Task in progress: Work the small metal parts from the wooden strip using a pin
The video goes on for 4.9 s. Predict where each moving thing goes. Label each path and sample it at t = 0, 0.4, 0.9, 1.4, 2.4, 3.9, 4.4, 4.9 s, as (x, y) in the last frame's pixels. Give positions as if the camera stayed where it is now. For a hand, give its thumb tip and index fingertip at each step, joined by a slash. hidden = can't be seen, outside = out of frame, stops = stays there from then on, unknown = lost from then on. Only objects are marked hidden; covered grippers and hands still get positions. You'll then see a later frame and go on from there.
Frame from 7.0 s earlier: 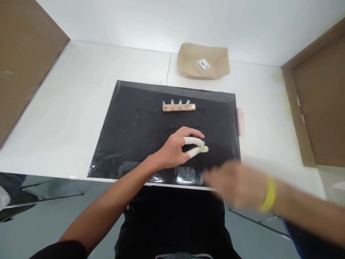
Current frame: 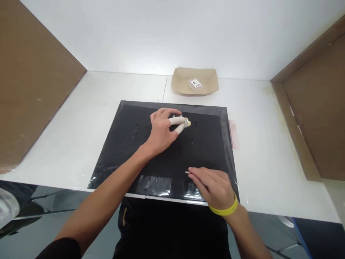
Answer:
small white pin: (188, 173) (184, 178) (183, 179) (183, 179) (189, 165) (192, 163) stops
left hand: (183, 124)/(186, 124) (184, 120)/(187, 122) (183, 120)/(186, 123) (183, 120)/(185, 123) (158, 129)/(154, 121) (161, 123)/(161, 122) stops
right hand: (193, 174)/(189, 171) (188, 179)/(184, 176) (187, 180)/(183, 177) (188, 180)/(184, 177) (192, 167)/(190, 164) (194, 165)/(192, 160) (194, 164)/(191, 160) (224, 151)/(223, 144)

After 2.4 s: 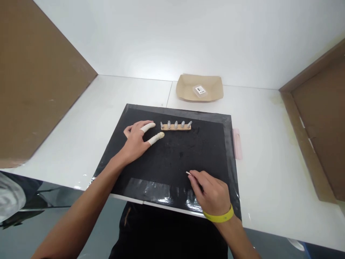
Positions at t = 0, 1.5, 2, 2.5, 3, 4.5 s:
pink rectangular block: (238, 144) (238, 144) (238, 144) (238, 144) (238, 144) (223, 164)
left hand: (160, 134)/(157, 126) (164, 128)/(163, 127) (164, 129)/(164, 127) (163, 129)/(165, 126) (163, 128)/(164, 126) (161, 130)/(161, 127)
right hand: (192, 175)/(190, 172) (194, 173)/(192, 168) (195, 172)/(192, 168) (226, 161)/(225, 154) (241, 140)/(232, 142) (205, 167)/(212, 157)

